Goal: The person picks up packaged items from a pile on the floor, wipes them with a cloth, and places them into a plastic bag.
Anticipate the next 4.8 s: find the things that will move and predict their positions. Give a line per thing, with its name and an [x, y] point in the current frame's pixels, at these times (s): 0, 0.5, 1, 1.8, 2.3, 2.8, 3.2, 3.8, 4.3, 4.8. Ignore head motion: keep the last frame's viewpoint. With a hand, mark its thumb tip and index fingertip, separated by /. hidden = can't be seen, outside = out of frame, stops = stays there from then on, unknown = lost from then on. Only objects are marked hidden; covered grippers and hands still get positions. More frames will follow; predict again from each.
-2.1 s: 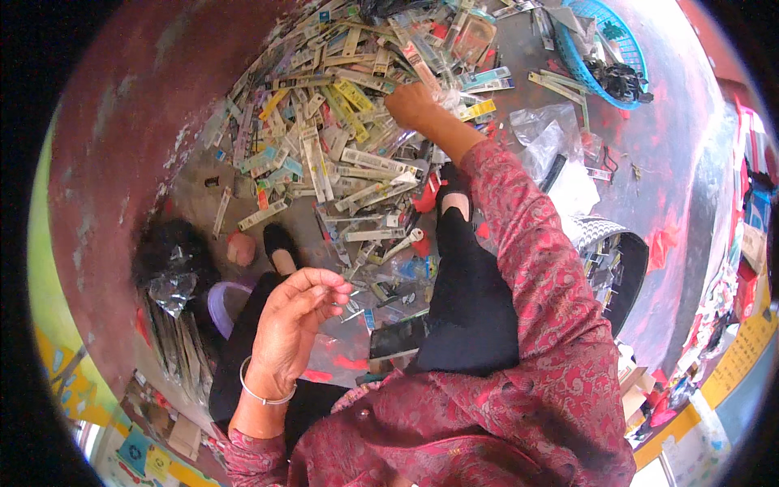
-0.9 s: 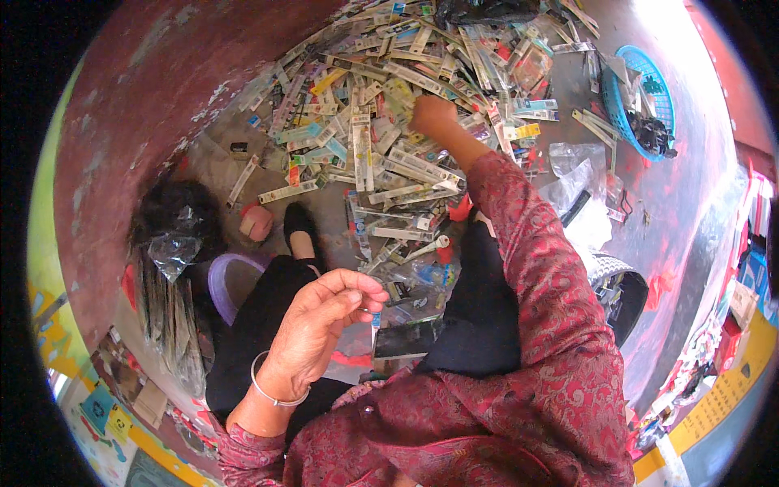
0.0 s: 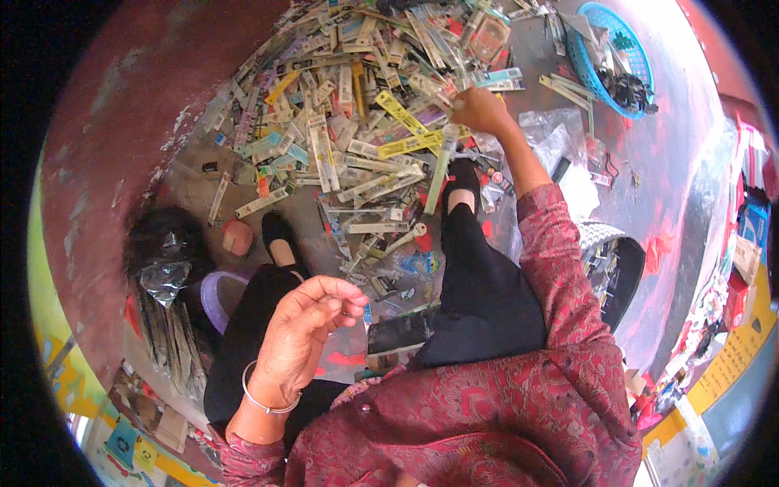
bunch of packaged pen refills: [408, 122] [402, 121] [415, 122] [480, 99] [397, 76] [382, 89] [352, 169] [390, 78] [309, 177] [336, 157]
white cloth: [484, 140] [485, 134] [472, 151] [498, 162] [479, 157] [454, 150] [438, 158] [437, 155] [352, 106] [405, 105]
left hand: [338, 300]/[355, 292] [347, 290]/[358, 284] [348, 284]/[359, 277] [348, 287]/[362, 281] [356, 299]/[369, 295] [345, 304]/[359, 299] [323, 295]/[338, 289] [327, 300]/[342, 295] [326, 320]/[341, 313] [326, 329]/[340, 323]
right hand: [456, 116]/[458, 102] [430, 127]/[431, 114] [427, 140]/[426, 131] [483, 124]/[491, 112] [423, 99]/[424, 88] [407, 124]/[411, 102] [391, 167]/[388, 159] [400, 120]/[410, 108] [332, 155]/[329, 152] [371, 140]/[363, 130]

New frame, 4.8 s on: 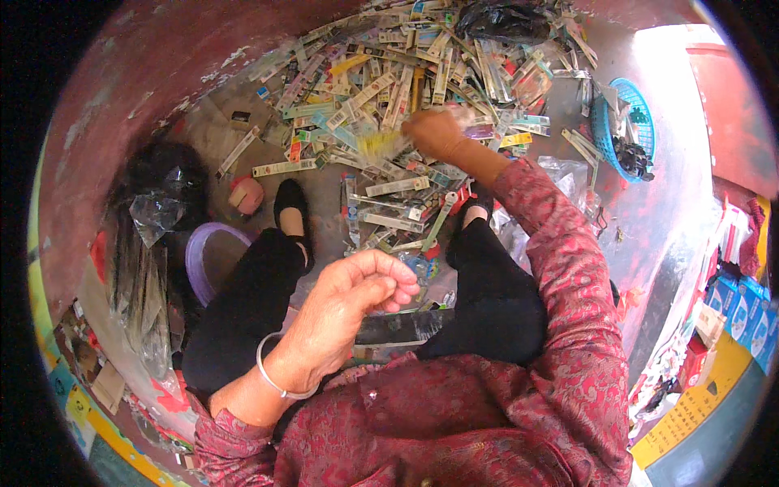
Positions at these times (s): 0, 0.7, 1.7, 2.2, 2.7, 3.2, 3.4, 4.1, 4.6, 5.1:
bunch of packaged pen refills: [382, 144] [408, 130] [510, 255] [448, 258] [441, 244] [401, 202] [440, 232] [464, 278] [516, 311] [544, 299]
white cloth: [458, 118] [486, 272] [576, 250] [628, 223] [491, 306] [604, 288] [520, 247] [551, 304] [574, 229] [610, 209]
left hand: [396, 279]/[407, 278] [459, 186]/[484, 156] [500, 315]/[528, 267] [480, 251]/[501, 222] [437, 164]/[478, 176] [446, 175]/[449, 158] [448, 161]/[480, 160] [500, 336]/[526, 238] [523, 380]/[545, 306] [518, 370]/[520, 345]
right hand: [418, 138]/[414, 128] [435, 210]/[440, 169] [648, 167]/[606, 153] [700, 181]/[694, 175] [500, 291]/[505, 286] [627, 247]/[641, 201] [561, 231]/[584, 177] [582, 254]/[641, 191] [615, 176]/[635, 147] [683, 155]/[692, 151]

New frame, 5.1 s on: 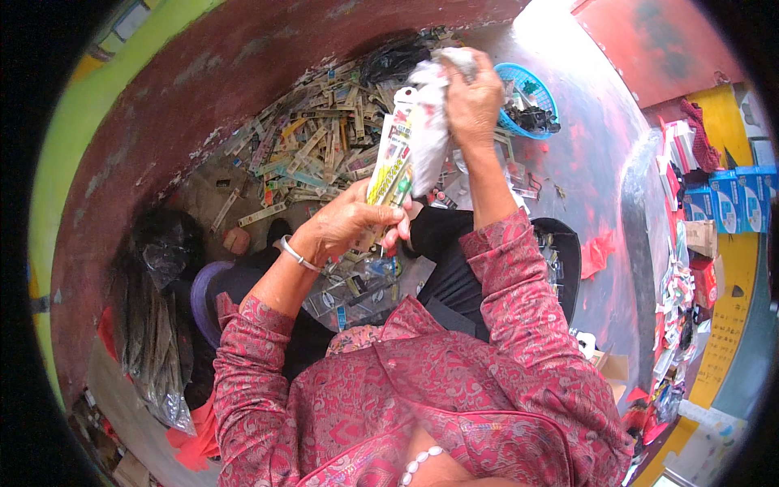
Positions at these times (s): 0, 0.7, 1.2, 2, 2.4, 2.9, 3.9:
bunch of packaged pen refills: [393, 158] [384, 163] [376, 135] [377, 155] [367, 158] [372, 203] [341, 150]
white cloth: [432, 116] [376, 101] [421, 138] [425, 121] [398, 129] [343, 146] [471, 109]
left hand: [406, 211]/[410, 206] [399, 201]/[402, 198] [373, 190]/[393, 182] [376, 165]/[389, 155] [375, 170]/[390, 155] [389, 187]/[394, 166] [356, 161]/[365, 143]
right hand: [448, 62]/[461, 56] [389, 98]/[395, 74] [421, 101]/[382, 93] [404, 105]/[393, 94] [385, 123]/[378, 98] [346, 141]/[343, 110] [468, 73]/[466, 57]

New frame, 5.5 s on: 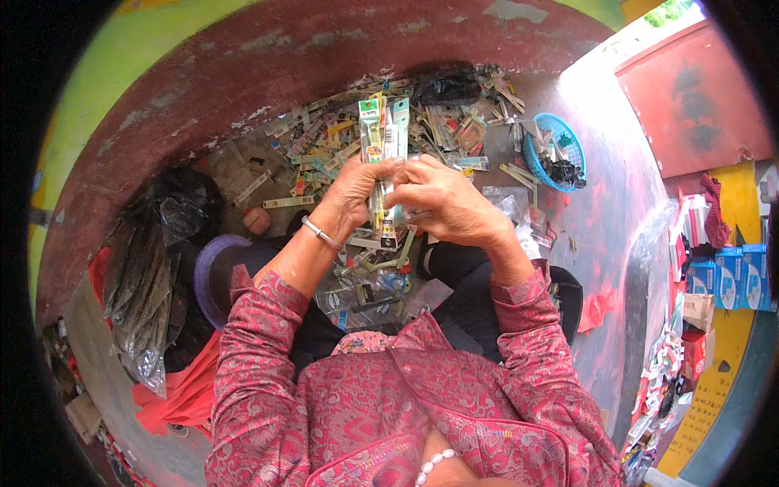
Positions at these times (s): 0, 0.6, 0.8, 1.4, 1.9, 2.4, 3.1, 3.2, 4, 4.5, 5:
bunch of packaged pen refills: [383, 152] [411, 169] [376, 147] [394, 140] [392, 159] [379, 158] [348, 143] [350, 139] [412, 189] [393, 170] [385, 156]
white cloth: [414, 214] [453, 179] [463, 175] [439, 220] [441, 222] [448, 217] [399, 137] [426, 180] [475, 134] [495, 145] [441, 208]
left hand: [398, 159]/[402, 153] [421, 189]/[420, 172] [387, 143]/[390, 136] [380, 139]/[407, 130] [390, 146]/[433, 136] [390, 143]/[403, 127] [343, 114]/[355, 112] [347, 111]/[360, 107] [426, 211]/[433, 200] [405, 169]/[415, 160] [394, 149]/[413, 123]
right hand: [416, 215]/[396, 200] [471, 114]/[471, 99] [479, 110]/[469, 124] [414, 168]/[409, 179] [406, 189]/[405, 197] [411, 169]/[417, 195] [412, 193]/[411, 187] [447, 166]/[446, 163] [505, 85]/[505, 83] [504, 97]/[489, 121] [409, 172]/[404, 182]

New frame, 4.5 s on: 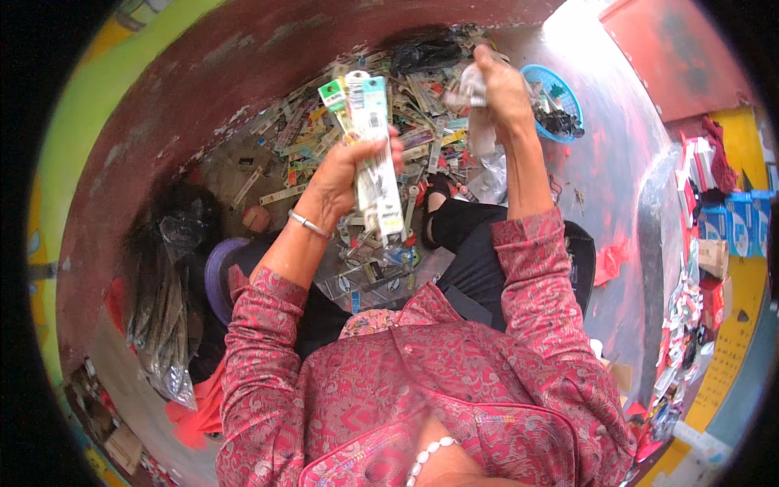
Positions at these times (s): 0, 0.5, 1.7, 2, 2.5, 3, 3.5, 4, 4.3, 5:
bunch of packaged pen refills: [370, 146] [358, 134] [366, 133] [357, 132] [348, 148] [327, 128] [338, 130] [340, 126] [357, 128] [388, 189]
white cloth: [475, 103] [425, 177] [433, 181] [435, 182] [425, 189] [414, 196] [404, 203] [438, 194] [431, 191] [383, 122]
left hand: [382, 144]/[392, 132] [364, 126]/[383, 95] [363, 121]/[378, 107] [351, 111]/[368, 96] [337, 114]/[351, 103] [315, 107]/[332, 102] [324, 104]/[360, 82] [342, 115]/[364, 102] [365, 119]/[376, 108] [401, 159]/[407, 141]
right hand: [475, 52]/[465, 80] [385, 146]/[384, 156] [396, 144]/[412, 142] [400, 120]/[404, 144] [378, 171]/[395, 172] [338, 153]/[348, 147] [357, 172]/[363, 177] [387, 150]/[391, 157] [374, 148]/[385, 140] [364, 109]/[383, 99]

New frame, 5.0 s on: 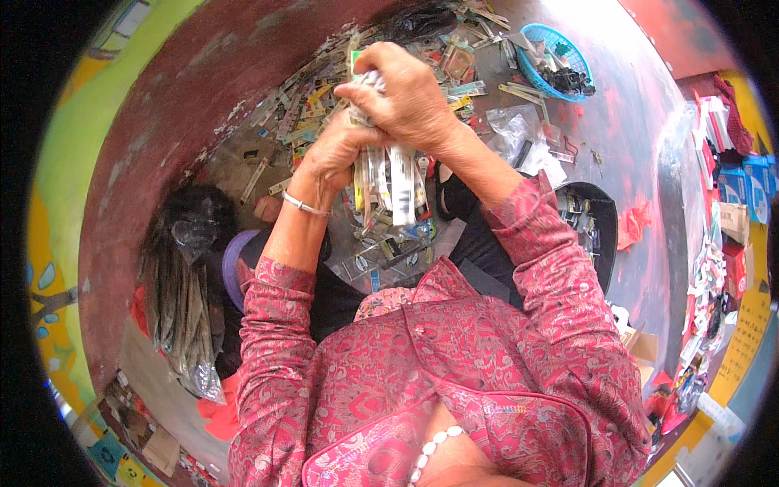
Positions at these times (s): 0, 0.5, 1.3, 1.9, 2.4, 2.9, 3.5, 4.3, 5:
bunch of packaged pen refills: [385, 164] [348, 119] [353, 106] [348, 118] [349, 112] [349, 111] [341, 107] [348, 115] [375, 127]
white cloth: [366, 95] [441, 165] [428, 162] [429, 169] [446, 155] [431, 168] [427, 161] [441, 96] [405, 109]
left hand: [394, 131]/[400, 111] [358, 108]/[365, 89] [353, 96]/[363, 91] [348, 113]/[359, 100] [349, 115]/[356, 100] [364, 121]/[360, 111] [354, 103]/[356, 88] [366, 119]/[372, 96] [395, 128]/[400, 114]
right hand: [343, 85]/[364, 71] [368, 146]/[390, 148] [378, 134]/[371, 133] [379, 126]/[381, 140] [392, 109]/[390, 123] [379, 106]/[374, 124] [379, 130]/[400, 138] [432, 27]/[423, 28] [378, 81]/[396, 82]

